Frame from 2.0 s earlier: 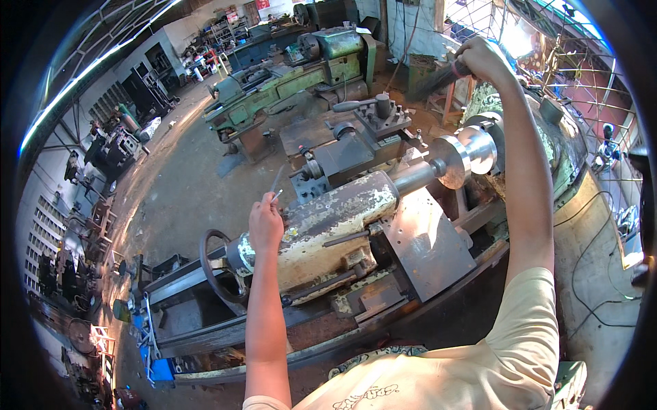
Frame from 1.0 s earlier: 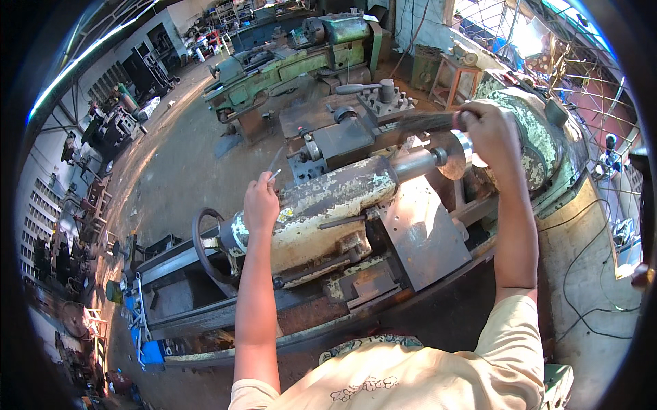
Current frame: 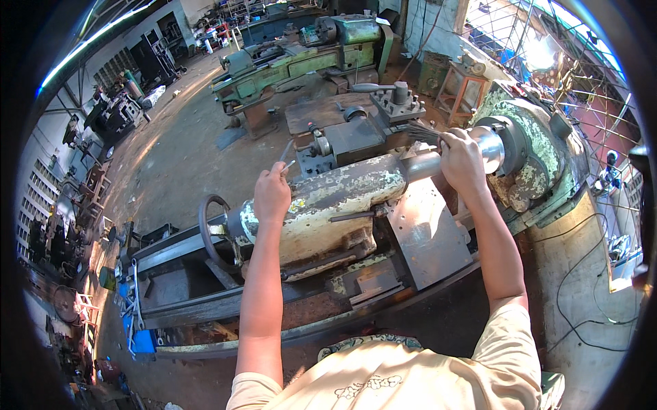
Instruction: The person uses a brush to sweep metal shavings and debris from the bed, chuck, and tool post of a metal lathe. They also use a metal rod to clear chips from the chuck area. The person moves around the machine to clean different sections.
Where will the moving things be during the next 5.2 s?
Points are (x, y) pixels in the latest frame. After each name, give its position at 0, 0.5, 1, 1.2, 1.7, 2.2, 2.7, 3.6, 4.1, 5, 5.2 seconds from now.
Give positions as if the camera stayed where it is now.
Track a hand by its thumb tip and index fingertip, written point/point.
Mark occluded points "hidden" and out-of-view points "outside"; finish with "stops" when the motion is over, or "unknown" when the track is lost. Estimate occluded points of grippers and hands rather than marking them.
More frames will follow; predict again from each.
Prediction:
stick brush with pink band: (426, 135) (363, 121) (363, 138) (378, 123) (469, 129) (509, 288) (452, 279) (471, 244) (435, 193) (450, 212) (461, 216)
steel vernier caliper: (285, 155) (282, 153) (280, 150) (283, 148) (339, 119) (357, 129) (352, 127) (356, 133) stops
left hand: (282, 173)/(283, 166) (281, 172)/(281, 166) (279, 171)/(279, 163) (279, 169)/(279, 161) (333, 138)/(337, 134) (347, 164)/(352, 160) (346, 160)/(350, 148) (288, 167)/(282, 162) (278, 161)/(272, 162) (301, 164)/(294, 165) (296, 163)/(289, 163)
right hand: (442, 146)/(439, 139) (385, 127)/(381, 122) (389, 133)/(386, 131) (397, 126)/(395, 123) (511, 163)/(509, 151) (499, 336)/(492, 320) (463, 338)/(455, 310) (490, 267)/(484, 261) (458, 206)/(453, 207) (461, 231)/(460, 223) (470, 234)/(472, 227)

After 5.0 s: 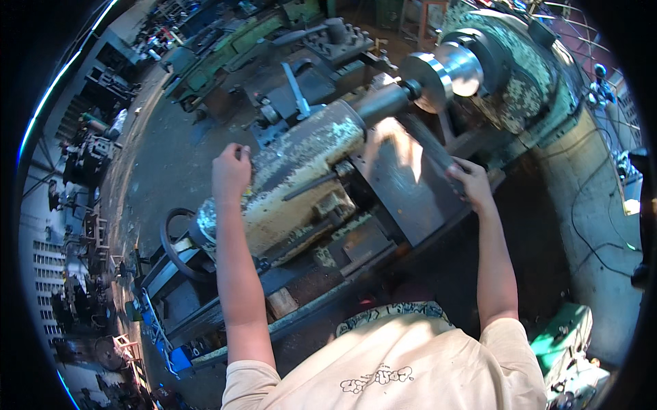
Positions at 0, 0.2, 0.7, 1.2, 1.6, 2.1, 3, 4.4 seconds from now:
stick brush with pink band: (433, 148) (447, 150) (420, 121) (419, 123) (428, 97) (386, 73) (423, 106) (446, 126)
left hand: (244, 146)/(240, 148) (238, 147)/(234, 148) (225, 151)/(207, 159) (210, 159)/(202, 170) (210, 167)/(202, 176) (211, 173)/(209, 185) (215, 172)/(215, 184) (225, 164)/(223, 177)
right hand: (450, 168)/(448, 158) (463, 169)/(463, 160) (444, 135)/(442, 128) (442, 138)/(443, 132) (429, 113)/(434, 102) (405, 89)/(397, 86) (435, 117)/(431, 112) (445, 125)/(443, 118)

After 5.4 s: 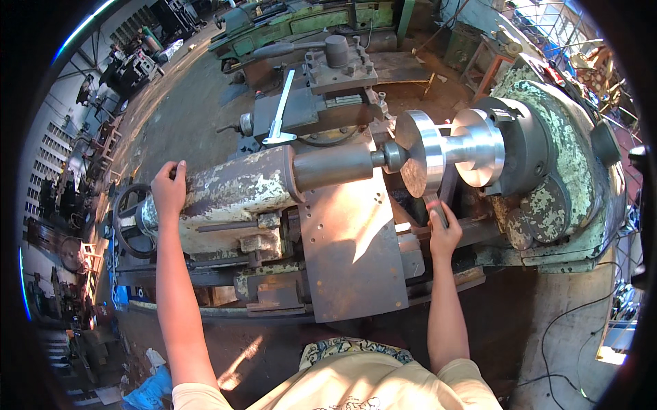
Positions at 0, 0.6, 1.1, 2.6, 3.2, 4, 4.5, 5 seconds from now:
stick brush with pink band: (431, 201) (437, 211) (421, 203) (424, 198) (440, 196) (432, 193) (405, 193) (441, 188)
left hand: (182, 161)/(179, 169) (184, 160)/(180, 166) (183, 158)/(180, 165) (183, 159)/(180, 165) (181, 158)/(177, 164) (174, 149)/(166, 152) stops
right hand: (434, 210)/(440, 202) (447, 235)/(449, 225) (437, 228)/(438, 217) (437, 214)/(435, 209) (449, 221)/(447, 217) (430, 214)/(434, 212) (425, 209)/(430, 204) (449, 206)/(453, 205)

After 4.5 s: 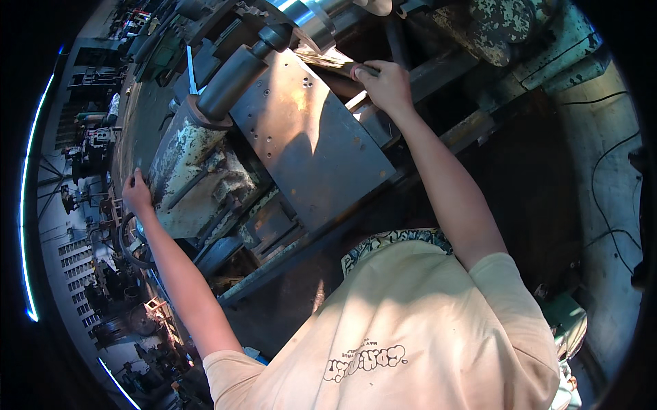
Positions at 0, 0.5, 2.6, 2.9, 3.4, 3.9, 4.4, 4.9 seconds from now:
stick brush with pink band: (333, 64) (372, 41) (479, 56) (465, 56) (451, 44) (464, 56) (464, 50) (483, 79)
right hand: (362, 66)/(369, 60) (392, 53)/(399, 51) (514, 72)/(518, 61) (488, 68)/(493, 63) (493, 44)/(499, 43) (491, 56)/(500, 54) (501, 51)/(508, 49) (528, 100)/(530, 88)

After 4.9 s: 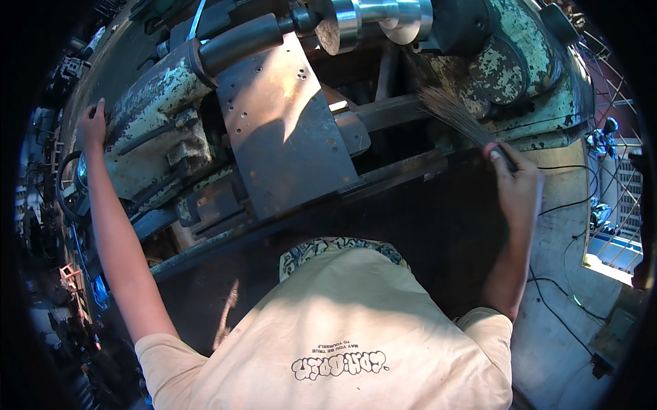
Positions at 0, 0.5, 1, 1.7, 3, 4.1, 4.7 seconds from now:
stick brush with pink band: (464, 123) (402, 127) (449, 142) (418, 172) (401, 87) (356, 152) (243, 249)
left hand: (102, 100)/(99, 107) (99, 101)/(94, 108) (99, 103)/(94, 110) (93, 105)/(86, 111) (102, 109)/(100, 115) (125, 140)/(124, 133) (276, 354)/(278, 353)
right hand: (497, 150)/(501, 141) (444, 138)/(444, 127) (495, 157)/(491, 149) (460, 194)/(455, 185) (425, 122)/(430, 116) (391, 208)/(398, 181) (279, 277)/(276, 257)

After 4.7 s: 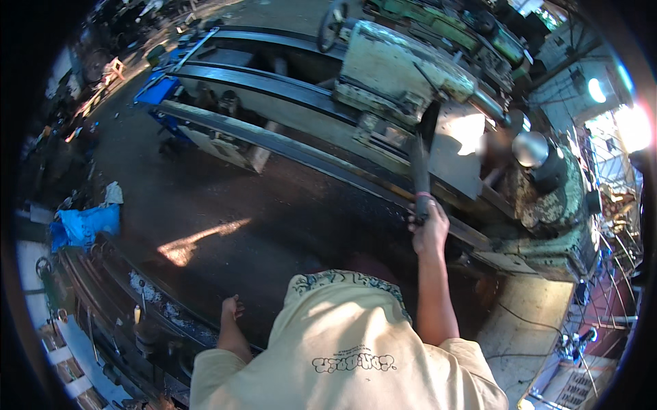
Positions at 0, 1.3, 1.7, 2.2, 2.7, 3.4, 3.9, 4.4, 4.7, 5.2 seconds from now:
stick brush with pink band: (421, 169) (268, 132) (227, 106) (328, 55) (258, 60) (214, 56) (203, 59) (204, 54) (213, 32) (249, 31)
left hand: (238, 296)/(238, 298) (201, 234)/(201, 236) (186, 249)/(188, 252) (154, 249)/(156, 251) (151, 228)/(154, 232) (145, 203)/(146, 208) (147, 175)/(148, 178) (146, 170)/(147, 173) (147, 173)/(148, 176) (163, 94)/(162, 92)
right hand: (430, 199)/(425, 192) (282, 160)/(289, 155) (240, 127)/(248, 121) (323, 64)/(329, 68) (261, 72)/(269, 68) (218, 63)/(224, 64) (212, 56)/(217, 58) (213, 52)/(218, 54) (214, 37)/(218, 39) (242, 49)/(243, 50)

